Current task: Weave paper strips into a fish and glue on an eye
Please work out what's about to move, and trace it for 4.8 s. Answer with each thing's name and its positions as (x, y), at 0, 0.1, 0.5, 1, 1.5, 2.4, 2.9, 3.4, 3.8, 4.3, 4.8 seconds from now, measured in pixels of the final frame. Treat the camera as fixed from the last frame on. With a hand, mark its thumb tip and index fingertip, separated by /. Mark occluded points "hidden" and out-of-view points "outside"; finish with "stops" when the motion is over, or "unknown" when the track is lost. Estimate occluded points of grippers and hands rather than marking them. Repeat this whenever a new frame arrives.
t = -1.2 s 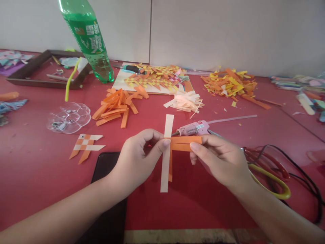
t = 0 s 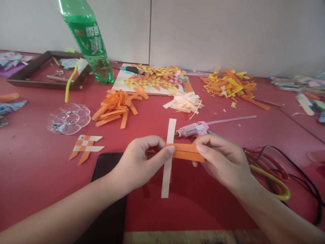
orange and cream paper strip weave: (177, 152) (177, 152) (177, 154) (179, 161) (179, 152) (185, 156) (178, 147) (176, 145) (176, 144) (176, 143) (177, 147)
left hand: (175, 146)/(165, 160) (175, 145)/(165, 158) (176, 145)/(172, 152) (180, 152)/(176, 157) (174, 143)/(170, 145) (172, 152)/(178, 154) (175, 144)/(166, 132) (173, 142)/(167, 134) (170, 140)/(166, 142) (169, 140)/(166, 143) (176, 149)/(172, 150)
right hand: (197, 146)/(195, 154) (196, 147)/(196, 156) (183, 163)/(192, 175) (177, 170)/(186, 180) (178, 166)/(187, 177) (202, 155)/(201, 154) (206, 155)/(195, 141) (193, 150)/(193, 143) (203, 140)/(202, 135) (194, 149)/(185, 143) (191, 147)/(193, 160)

